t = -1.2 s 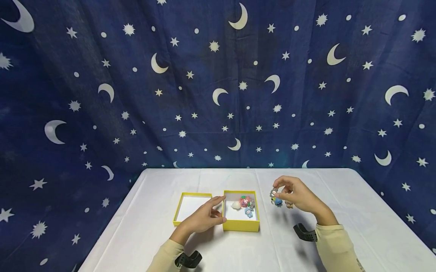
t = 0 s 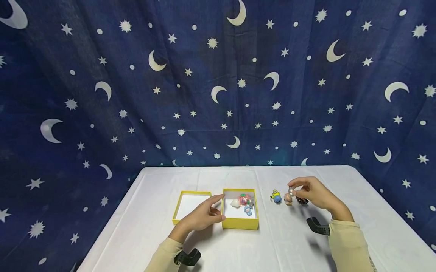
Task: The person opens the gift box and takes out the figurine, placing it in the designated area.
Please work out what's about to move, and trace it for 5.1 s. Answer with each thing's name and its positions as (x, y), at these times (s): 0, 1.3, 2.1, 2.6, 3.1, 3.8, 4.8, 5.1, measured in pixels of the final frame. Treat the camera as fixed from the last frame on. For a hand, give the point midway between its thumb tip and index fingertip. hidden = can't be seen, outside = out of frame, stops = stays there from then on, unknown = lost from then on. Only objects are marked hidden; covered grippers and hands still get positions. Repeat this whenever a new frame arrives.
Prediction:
small silver figurine: (291, 192) (315, 201) stops
right hand: (292, 190) (317, 199) (317, 191) (306, 180) (291, 178) (271, 185) (242, 201) (240, 203)

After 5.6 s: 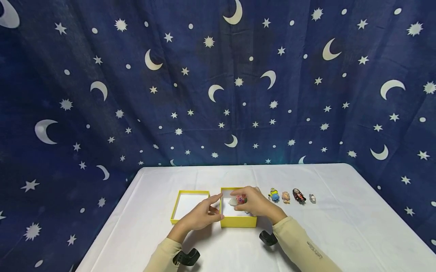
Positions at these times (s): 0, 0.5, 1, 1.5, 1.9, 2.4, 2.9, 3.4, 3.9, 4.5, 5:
round white figurine with orange top: (233, 202) (233, 202) (232, 201) (233, 202) (233, 201) (237, 197) (242, 196) (244, 196) (250, 193) (258, 191) (257, 192)
right hand: (234, 203) (234, 205) (234, 203) (235, 204) (234, 203) (236, 197) (244, 196) (244, 196) (250, 194) (257, 191) (257, 191)

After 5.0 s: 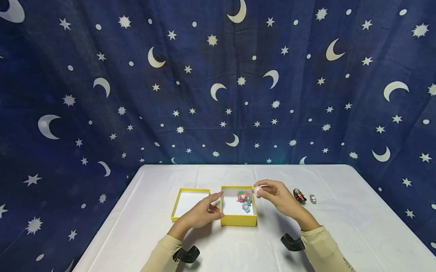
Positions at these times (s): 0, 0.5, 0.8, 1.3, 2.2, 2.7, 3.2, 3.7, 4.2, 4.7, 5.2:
round white figurine with orange top: (258, 191) (262, 189) (265, 191) (273, 195) (277, 208) (279, 210) stops
right hand: (258, 190) (260, 192) (263, 194) (273, 199) (279, 214) (279, 215) (279, 209) (268, 202) (252, 201) (244, 206) (244, 210)

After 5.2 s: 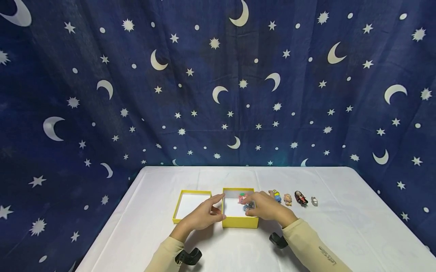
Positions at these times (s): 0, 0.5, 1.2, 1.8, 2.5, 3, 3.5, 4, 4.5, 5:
light blue figurine: (247, 209) (247, 209) (247, 210) (247, 211) (247, 208) (247, 205) (251, 200) (258, 200) (264, 200) (275, 197)
right hand: (246, 211) (246, 214) (248, 213) (248, 215) (247, 211) (247, 208) (250, 201) (259, 202) (265, 202) (277, 199)

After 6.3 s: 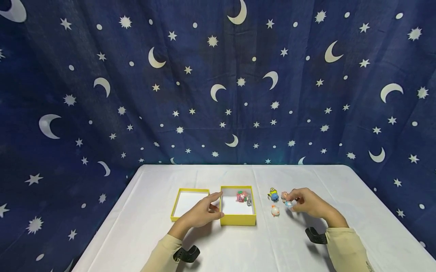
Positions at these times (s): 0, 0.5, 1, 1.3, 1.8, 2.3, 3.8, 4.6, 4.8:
right hand: (292, 208) (290, 212) (290, 214) (290, 214) (291, 214) (290, 212) (265, 203) (248, 199) (244, 201)

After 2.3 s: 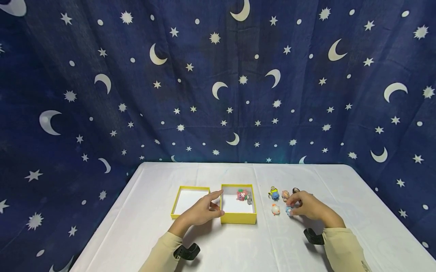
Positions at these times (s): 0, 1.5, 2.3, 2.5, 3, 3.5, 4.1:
right hand: (291, 212) (266, 202) (249, 198) (245, 199) (242, 199) (244, 207) (245, 206)

